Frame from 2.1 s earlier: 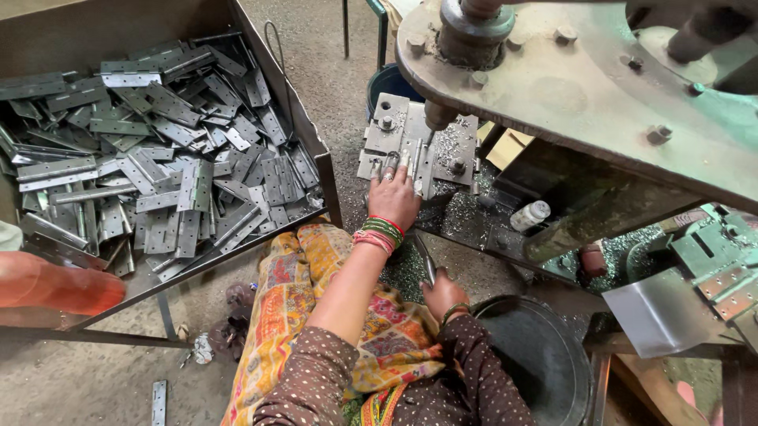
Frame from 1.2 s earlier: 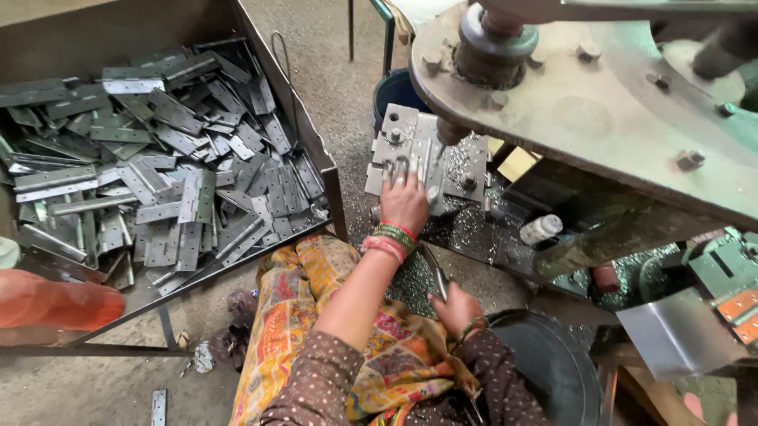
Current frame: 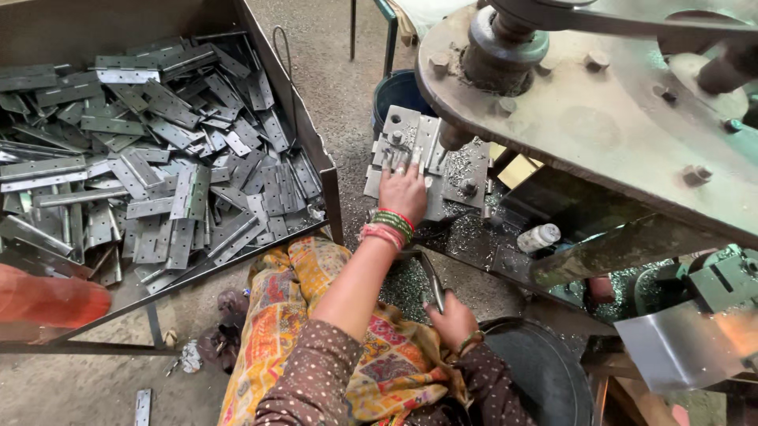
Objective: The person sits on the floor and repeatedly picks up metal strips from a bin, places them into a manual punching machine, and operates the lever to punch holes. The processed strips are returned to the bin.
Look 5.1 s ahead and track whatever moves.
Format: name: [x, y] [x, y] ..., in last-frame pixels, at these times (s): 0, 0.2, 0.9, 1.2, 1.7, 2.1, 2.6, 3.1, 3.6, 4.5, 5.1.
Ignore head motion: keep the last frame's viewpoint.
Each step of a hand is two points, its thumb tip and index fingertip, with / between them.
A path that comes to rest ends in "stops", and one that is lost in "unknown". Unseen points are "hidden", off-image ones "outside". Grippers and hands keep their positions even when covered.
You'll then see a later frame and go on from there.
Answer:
steel hinge with holes: [191, 192] [191, 192] [191, 192] [199, 188] [205, 197] [293, 204] [425, 188] [428, 183] [426, 181] [428, 164] [427, 149]
metal lever handle: [434, 285] [424, 292] [469, 274] [483, 282] [473, 277] [447, 277] [438, 272] [432, 285] stops
left hand: [418, 186]/[418, 181] [420, 177]/[419, 172] [235, 215]/[216, 195] [226, 204]/[209, 186] [217, 211]/[209, 198] [270, 217]/[265, 209] [415, 224]/[404, 203] [420, 214]/[418, 204] [421, 205]/[417, 198] [422, 199]/[417, 191] [420, 190]/[419, 184]
right hand: [426, 306]/[440, 304] [418, 304]/[434, 295] [458, 297]/[481, 290] [469, 304]/[489, 295] [464, 299]/[484, 292] [437, 296]/[457, 296] [431, 296]/[451, 296] [426, 306]/[439, 296] stops

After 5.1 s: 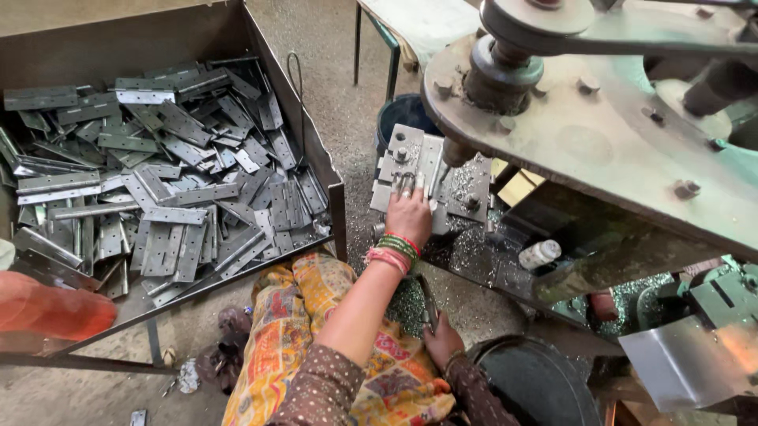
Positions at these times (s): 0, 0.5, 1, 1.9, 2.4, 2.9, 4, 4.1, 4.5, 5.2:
steel hinge with holes: [429, 168] [430, 159] [429, 221] [426, 207] [429, 197] [432, 185] [432, 162] [434, 160] [432, 152] [432, 152]
metal lever handle: [429, 305] [426, 308] [434, 296] [436, 294] [428, 303] [429, 305] [437, 298] [433, 305] [441, 296] [463, 302]
left hand: [422, 208]/[420, 203] [422, 191]/[421, 192] [412, 251]/[412, 234] [419, 228]/[402, 203] [426, 221]/[420, 209] [425, 209]/[420, 200] [426, 198]/[423, 191] [426, 195]/[423, 192] [390, 226]/[389, 209] [259, 250]/[264, 234]
right hand: [425, 326]/[439, 311] [417, 324]/[431, 315] [425, 318]/[444, 320] [425, 316]/[445, 319] [421, 325]/[435, 317] [427, 326]/[444, 312] [433, 324]/[448, 323] [428, 324]/[441, 318] [431, 321]/[443, 308] [453, 325]/[473, 330]

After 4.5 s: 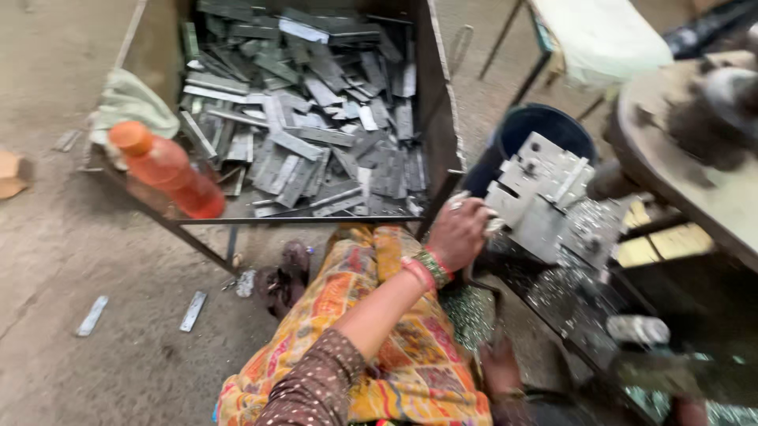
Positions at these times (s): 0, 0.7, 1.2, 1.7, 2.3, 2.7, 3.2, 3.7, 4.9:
steel hinge with holes: [336, 201] [345, 200] [510, 191] [541, 229] [549, 219] [546, 216] [550, 206] [550, 197] [560, 183]
metal lever handle: [496, 319] [519, 336] [500, 323] [501, 312] [490, 316] [478, 321] [486, 323] [494, 316] [486, 319]
left hand: [484, 232]/[489, 215] [346, 204]/[357, 191] [489, 181]/[502, 164] [528, 254]/[514, 234] [524, 246]/[519, 231] [518, 243]/[514, 230] [522, 230]/[517, 225] [521, 230]/[521, 224] [526, 216]/[521, 215]
right hand: [478, 338]/[494, 332] [500, 353]/[518, 367] [485, 340]/[500, 350] [485, 331]/[508, 340] [477, 334]/[495, 339] [465, 331]/[479, 332] [477, 341]/[490, 340] [479, 340]/[495, 349] [473, 341]/[486, 346]

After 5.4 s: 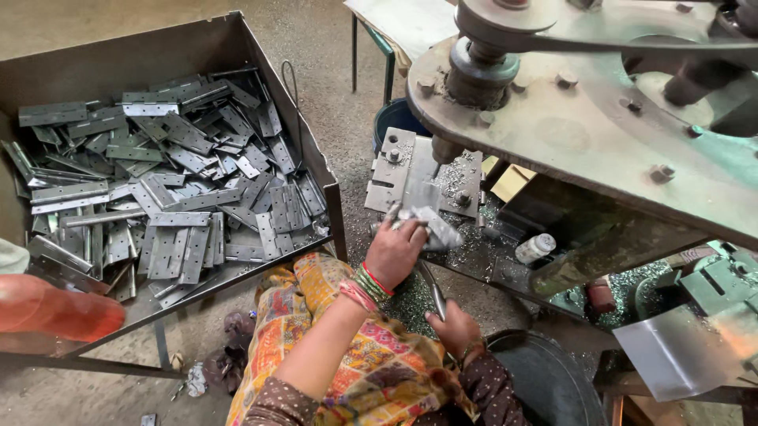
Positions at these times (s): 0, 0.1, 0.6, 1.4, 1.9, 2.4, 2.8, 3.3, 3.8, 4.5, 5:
steel hinge with holes: [432, 227] [436, 200] [422, 206] [425, 198] [426, 196] [427, 185] [426, 182] [424, 181] [424, 168] [424, 166] [426, 161]
left hand: [421, 239]/[422, 231] [441, 219]/[424, 219] [422, 222]/[401, 205] [423, 219]/[417, 211] [417, 224]/[414, 215] [425, 206]/[418, 197] [422, 205]/[416, 198] [420, 209]/[415, 206] [419, 206]/[417, 199] [416, 201]/[415, 205] [420, 190]/[418, 188]

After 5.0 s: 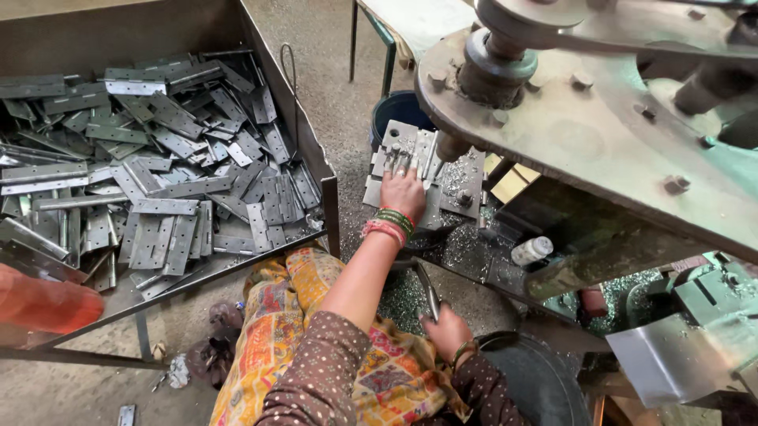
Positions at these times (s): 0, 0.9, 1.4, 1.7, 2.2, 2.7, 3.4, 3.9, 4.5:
steel hinge with holes: [179, 244] [179, 244] [192, 241] [198, 227] [417, 198] [439, 209] [424, 211] [422, 207] [415, 183]
metal lever handle: [428, 291] [457, 289] [464, 292] [452, 291] [435, 287] [432, 286] [431, 285] [433, 289] [422, 303]
left hand: [417, 185]/[415, 183] [246, 238]/[234, 227] [184, 252]/[180, 240] [196, 234]/[175, 225] [413, 216]/[389, 201] [422, 220]/[415, 202] [415, 237]/[415, 224] [418, 238]/[411, 219] [406, 200]/[399, 187]
right hand: [421, 318]/[436, 320] [450, 316]/[469, 318] [457, 318]/[469, 322] [443, 314]/[461, 323] [424, 309]/[444, 310] [422, 308]/[445, 309] [423, 307]/[442, 309] [422, 309]/[442, 311] [417, 321]/[429, 312]

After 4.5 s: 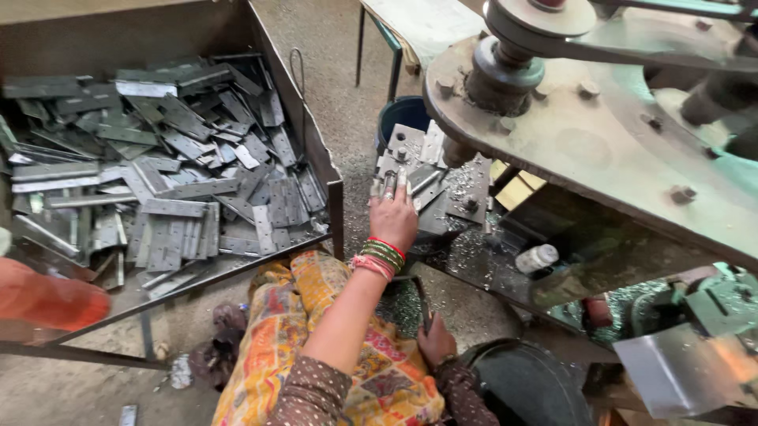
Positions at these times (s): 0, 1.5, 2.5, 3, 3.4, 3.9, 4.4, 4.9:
steel hinge with holes: [420, 188] [431, 188] [428, 182] [430, 165] [430, 161] [426, 208] [429, 199] [426, 210]
left hand: [411, 205]/[403, 192] [425, 219]/[420, 207] [422, 213]/[418, 207] [421, 206]/[420, 204] [420, 190]/[418, 189] [416, 242]/[412, 231] [444, 207]/[434, 213] [417, 239]/[408, 217]

